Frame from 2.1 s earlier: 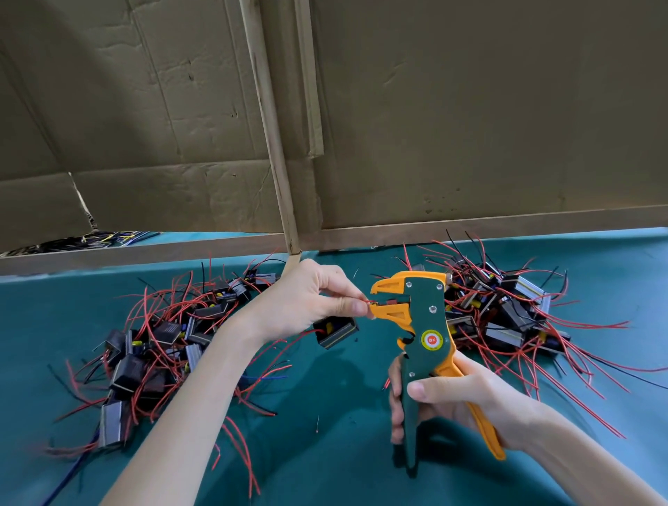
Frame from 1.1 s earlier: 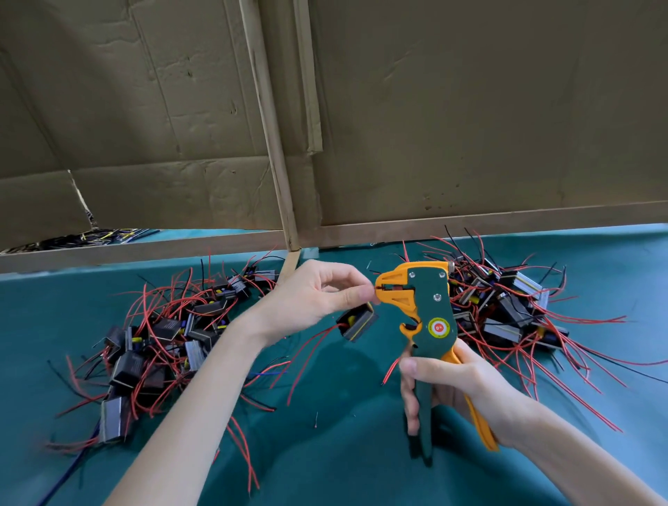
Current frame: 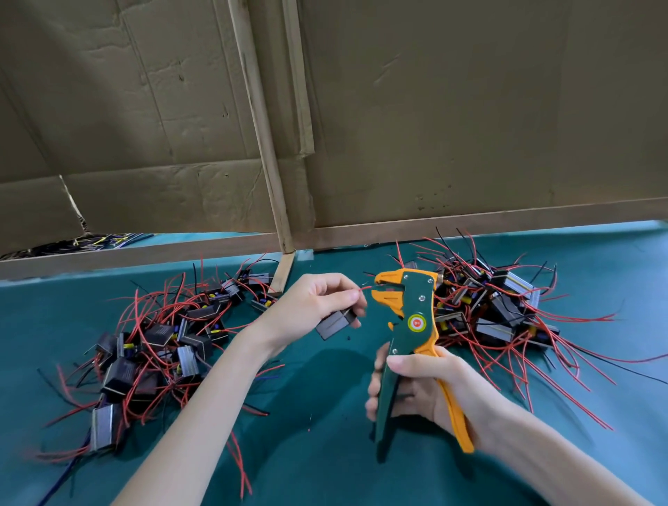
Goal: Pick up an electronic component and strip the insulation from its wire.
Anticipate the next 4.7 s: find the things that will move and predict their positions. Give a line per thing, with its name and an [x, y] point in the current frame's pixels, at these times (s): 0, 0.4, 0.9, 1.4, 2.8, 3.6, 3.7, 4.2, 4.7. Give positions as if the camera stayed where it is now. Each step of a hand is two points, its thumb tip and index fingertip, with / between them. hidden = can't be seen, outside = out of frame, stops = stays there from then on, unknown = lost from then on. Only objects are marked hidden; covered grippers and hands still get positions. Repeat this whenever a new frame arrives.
green and orange wire stripper: [417, 323] [420, 320] [428, 319] stops
black wired electronic component: [335, 323] [383, 243] [425, 250] [468, 257] stops
black wired electronic component: hidden hidden [265, 306] [265, 306] [313, 310] [314, 320] [317, 323] [321, 332] [324, 329]
left hand: [355, 294]/[361, 308] [379, 206]/[389, 210] unknown
right hand: [382, 373]/[371, 374] [395, 366]/[378, 367] unknown

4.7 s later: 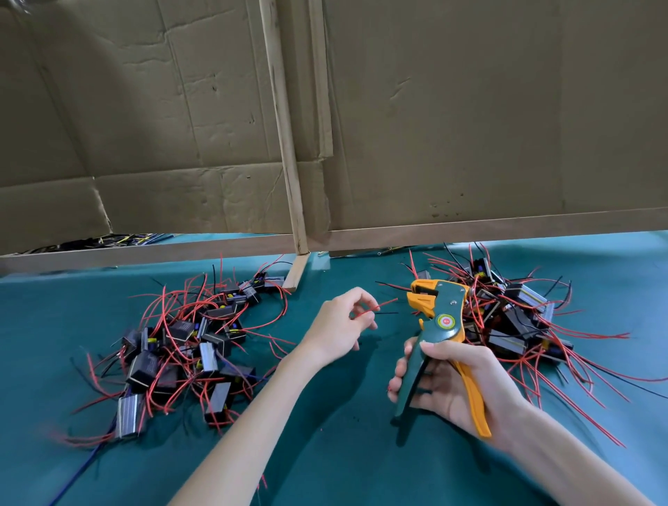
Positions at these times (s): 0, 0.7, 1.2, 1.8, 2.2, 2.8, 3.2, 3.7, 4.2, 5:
green and orange wire stripper: [445, 323] [442, 324] [441, 326] [439, 330] [438, 331] [436, 335] [441, 337] [439, 324] [434, 326] [436, 331]
black wired electronic component: [337, 332] [343, 326] [340, 329] [341, 327] [336, 326] [332, 326] [333, 325] [342, 336] [325, 323] [328, 323]
left hand: [369, 312]/[377, 312] [381, 276]/[382, 283] [387, 285]/[387, 293] [387, 288]/[385, 297] [383, 288]/[387, 298] [381, 290]/[384, 300] [380, 291]/[383, 300] [363, 266]/[357, 277] [372, 274]/[381, 284] [376, 287]/[383, 299]
right hand: [415, 354]/[400, 357] [409, 369]/[394, 364] [407, 371]/[396, 366] [404, 372]/[397, 369] [404, 376]/[399, 372] [403, 378]/[402, 377] [399, 377]/[406, 378] [402, 372]/[396, 367] [403, 365]/[386, 352] [400, 375]/[394, 363]

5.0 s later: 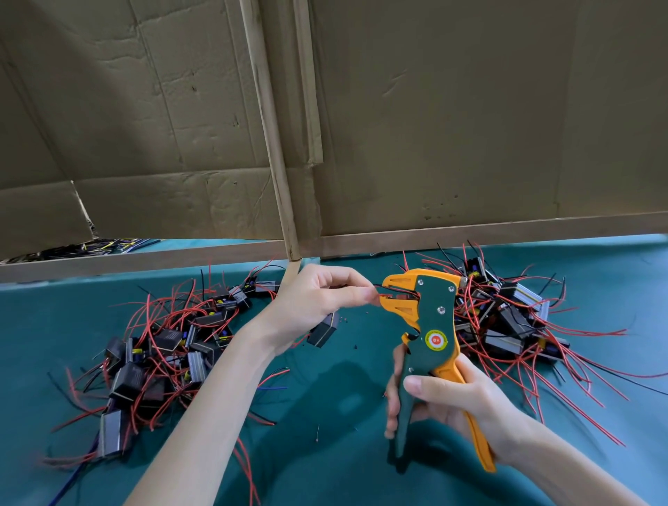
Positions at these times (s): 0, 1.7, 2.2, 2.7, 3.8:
green and orange wire stripper: [434, 336] [440, 327] [462, 362] [445, 326] [453, 323]
black wired electronic component: [323, 331] [432, 235] hidden hidden hidden
left hand: [371, 292]/[379, 304] [422, 166]/[446, 151] [493, 282]/[438, 203] [220, 336]/[230, 329] [344, 342]/[347, 339]
right hand: [399, 383]/[392, 370] [411, 371]/[394, 361] [412, 358]/[388, 347] [415, 362]/[398, 354] [421, 353]/[406, 346]

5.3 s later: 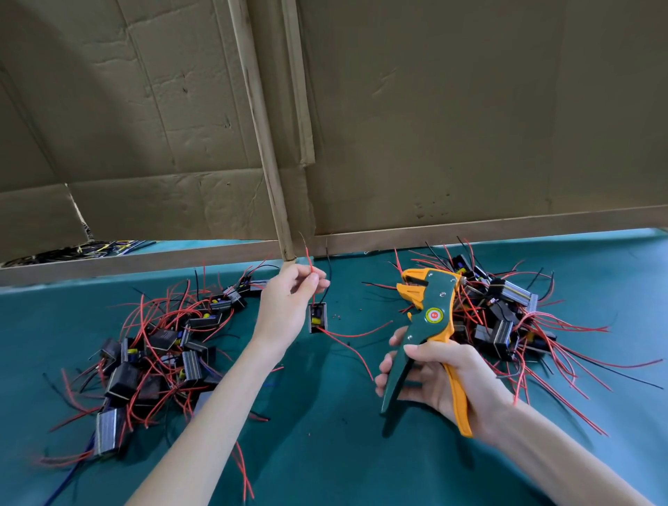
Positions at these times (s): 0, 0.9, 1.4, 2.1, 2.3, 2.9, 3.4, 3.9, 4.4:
green and orange wire stripper: [433, 317] [420, 326] [419, 329] [420, 330] [420, 331] [418, 334] [420, 336] [426, 328] [425, 324]
black wired electronic component: [317, 317] hidden hidden hidden hidden hidden hidden hidden [320, 340]
left hand: [311, 276]/[324, 277] [361, 288]/[372, 291] [360, 291]/[365, 295] [360, 290]/[367, 299] [357, 290]/[364, 293] [362, 291]/[365, 299] [363, 296]/[363, 303] [359, 297]/[361, 298] [335, 294]/[343, 291]
right hand: [402, 357]/[386, 347] [389, 372]/[374, 364] [385, 385]/[373, 370] [384, 384]/[373, 370] [388, 386]/[375, 372] [385, 388]/[377, 373] [386, 386]/[391, 383] [385, 373]/[401, 378] [390, 365]/[376, 362]

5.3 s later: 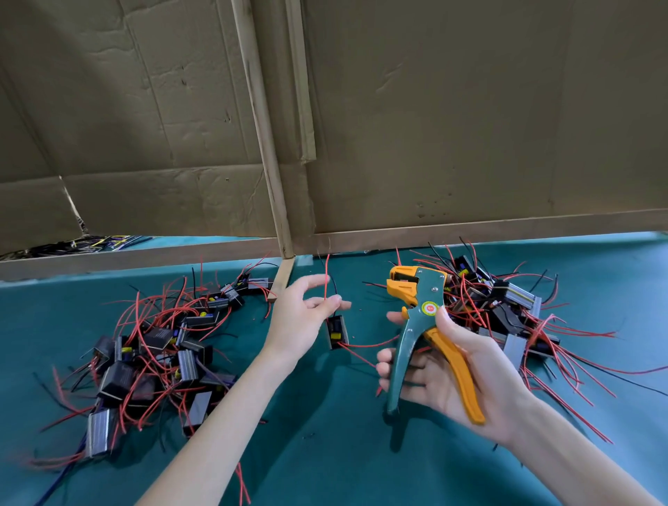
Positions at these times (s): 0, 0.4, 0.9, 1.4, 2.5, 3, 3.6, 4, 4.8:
green and orange wire stripper: [428, 313] [428, 313] [427, 316] [421, 324] [417, 335] [423, 333] [439, 322] [459, 312] [491, 306]
black wired electronic component: [337, 331] [320, 318] [311, 317] [310, 321] [303, 328] [310, 331] [316, 329] [333, 339] [382, 316]
left hand: [336, 296]/[334, 279] [349, 274]/[363, 269] [350, 275]/[361, 277] [361, 281]/[361, 287] [357, 292]/[354, 303] [360, 291]/[359, 301] [354, 283]/[360, 292] [344, 281]/[348, 288] [394, 356]/[408, 332]
right hand: [428, 305]/[379, 319] [422, 302]/[379, 319] [395, 351]/[375, 323] [391, 375]/[371, 331] [383, 391]/[384, 371] [377, 387]/[393, 386] [391, 363]/[381, 353] [414, 340]/[404, 331] [436, 321]/[434, 317]

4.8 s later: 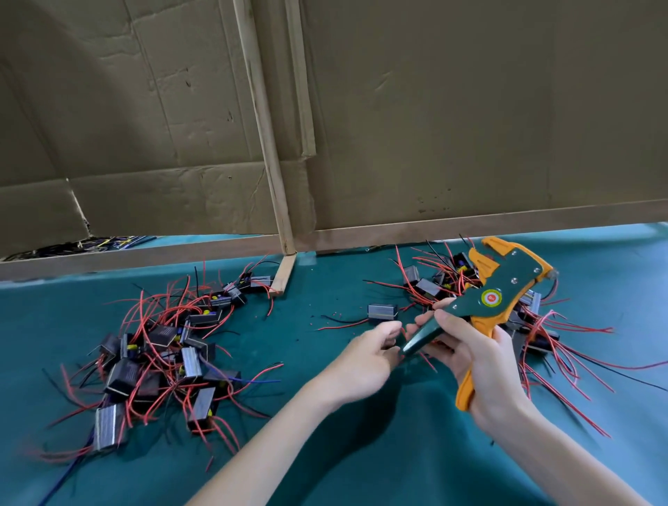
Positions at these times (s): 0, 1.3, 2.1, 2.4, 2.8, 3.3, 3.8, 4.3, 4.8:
green and orange wire stripper: [488, 300] [446, 312] [445, 312] [440, 312] [438, 314] [439, 314] [445, 311] stops
black wired electronic component: hidden hidden hidden hidden hidden [246, 284] [295, 270] [336, 351] [344, 343]
left hand: [394, 352]/[407, 328] [234, 333]/[229, 301] [252, 279]/[235, 261] [254, 275]/[259, 259] [254, 281]/[257, 267] [251, 283]/[257, 271] [294, 268]/[296, 249] [326, 346]/[354, 332] [369, 343]/[366, 341]
right hand: [434, 316]/[432, 312] [404, 344]/[395, 332] [402, 346]/[393, 336] [399, 350]/[391, 338] [398, 350]/[390, 340] [398, 348]/[391, 339] [404, 346]/[394, 336] stops

